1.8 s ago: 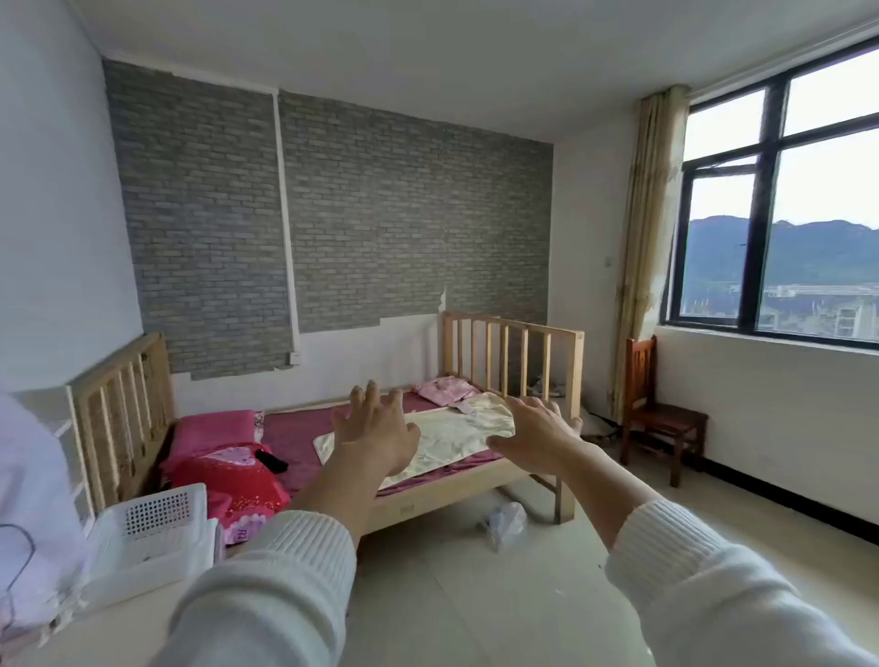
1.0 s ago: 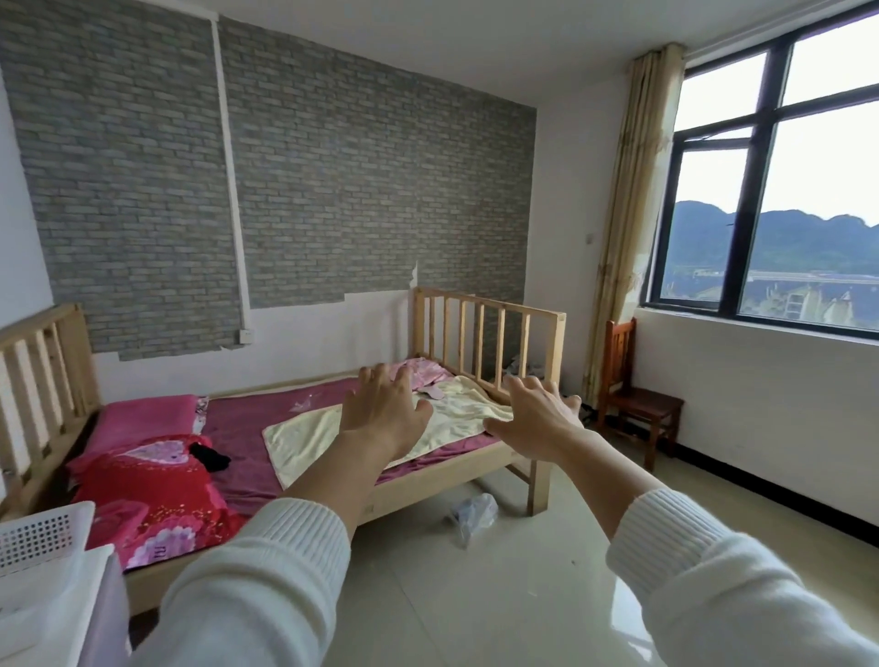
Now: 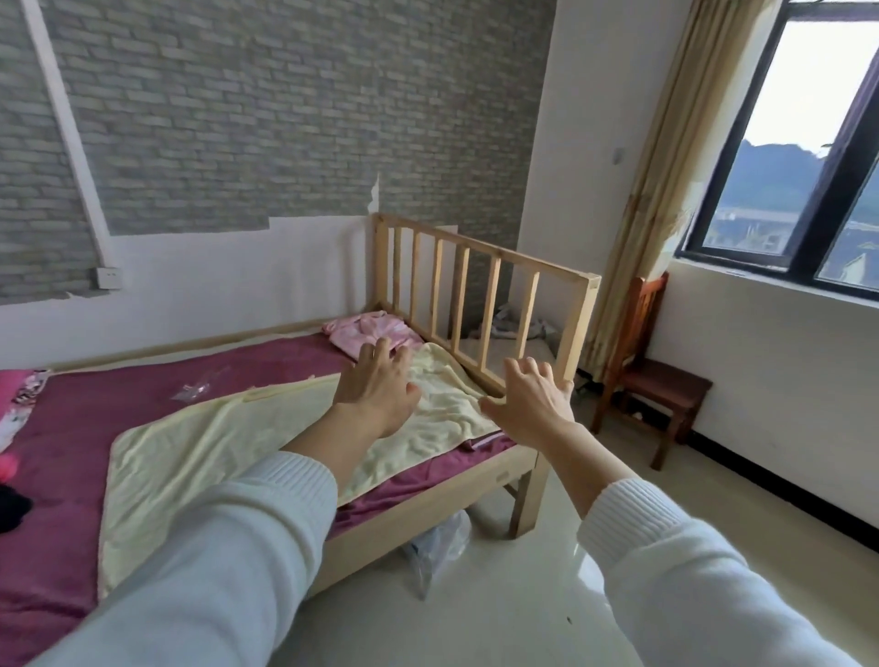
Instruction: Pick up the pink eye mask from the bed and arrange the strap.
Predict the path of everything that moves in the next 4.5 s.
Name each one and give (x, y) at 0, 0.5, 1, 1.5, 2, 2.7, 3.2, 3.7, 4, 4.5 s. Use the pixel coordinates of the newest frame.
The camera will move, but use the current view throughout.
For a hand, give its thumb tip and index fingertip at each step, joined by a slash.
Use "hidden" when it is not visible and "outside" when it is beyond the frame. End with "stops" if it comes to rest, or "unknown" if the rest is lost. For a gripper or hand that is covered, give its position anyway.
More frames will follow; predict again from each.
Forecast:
pink eye mask: (390, 367) (390, 367) (390, 367) (390, 367) (389, 366) (390, 344) (401, 334) (400, 332) (394, 328) (401, 322)
left hand: (413, 379)/(404, 351) (442, 331)/(436, 318) (408, 341)/(401, 339) (394, 359)/(386, 359) (388, 366)/(390, 368) (389, 345)/(389, 355) (398, 332)/(389, 334) (395, 330)/(396, 328) (385, 333)/(389, 330) (398, 328)/(399, 322)
right hand: (476, 396)/(501, 362) (477, 347)/(490, 332) (442, 346)/(450, 340) (414, 353)/(419, 352) (399, 374)/(401, 377) (406, 351)/(398, 347) (407, 334)/(405, 333) (406, 324)/(404, 322) (407, 315)/(411, 316) (418, 303)/(415, 300)

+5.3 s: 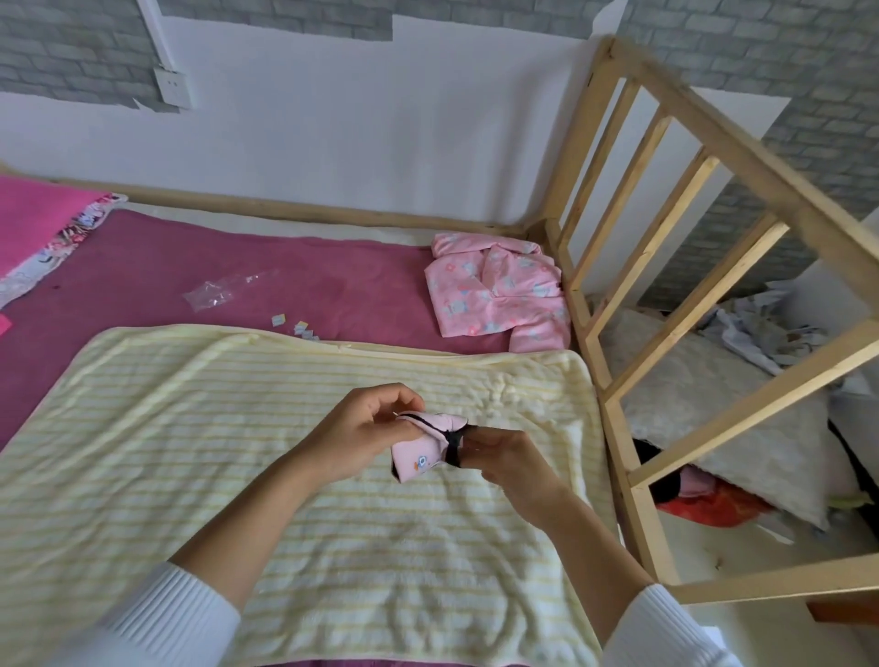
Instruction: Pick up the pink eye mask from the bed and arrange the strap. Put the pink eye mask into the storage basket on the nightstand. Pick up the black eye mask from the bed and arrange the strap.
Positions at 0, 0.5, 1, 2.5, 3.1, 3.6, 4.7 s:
pink eye mask: (427, 444) (433, 405) (338, 472) hidden hidden hidden hidden
left hand: (418, 428)/(425, 423) (412, 449)/(412, 447) (303, 515)/(304, 518) unknown
right hand: (448, 461)/(443, 447) (440, 441)/(437, 442) (362, 496)/(361, 492) unknown

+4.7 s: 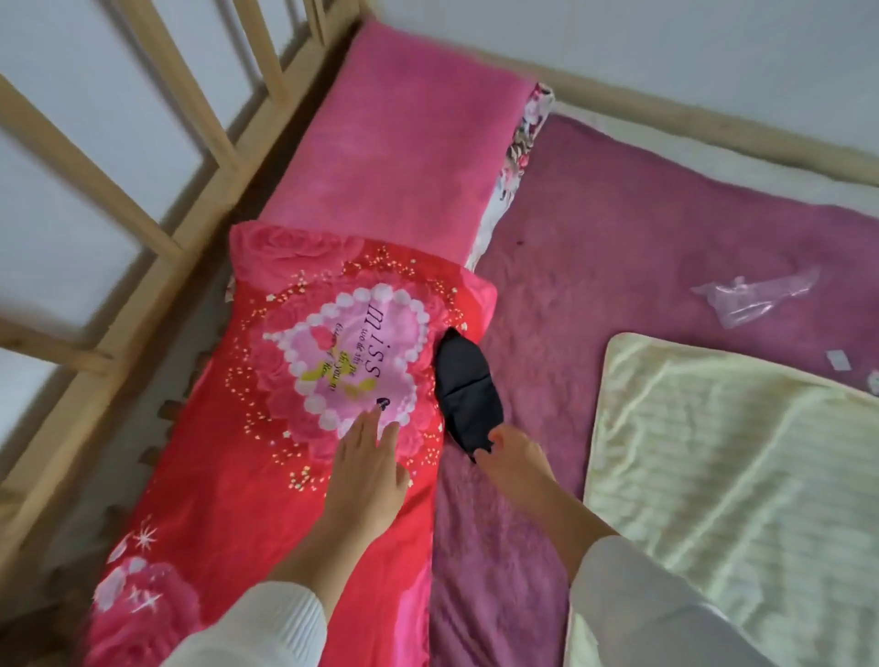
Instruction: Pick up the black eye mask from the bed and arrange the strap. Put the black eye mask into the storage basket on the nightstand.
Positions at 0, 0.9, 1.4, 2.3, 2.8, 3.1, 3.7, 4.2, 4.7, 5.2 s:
black and lavender eye mask: (467, 392) (473, 390) (481, 581) hidden outside hidden hidden hidden hidden hidden
left hand: (403, 459)/(395, 418) (446, 423)/(412, 352) (410, 603)/(455, 526) outside unknown
right hand: (479, 450)/(484, 442) (529, 402)/(509, 396) (619, 583)/(549, 532) unknown

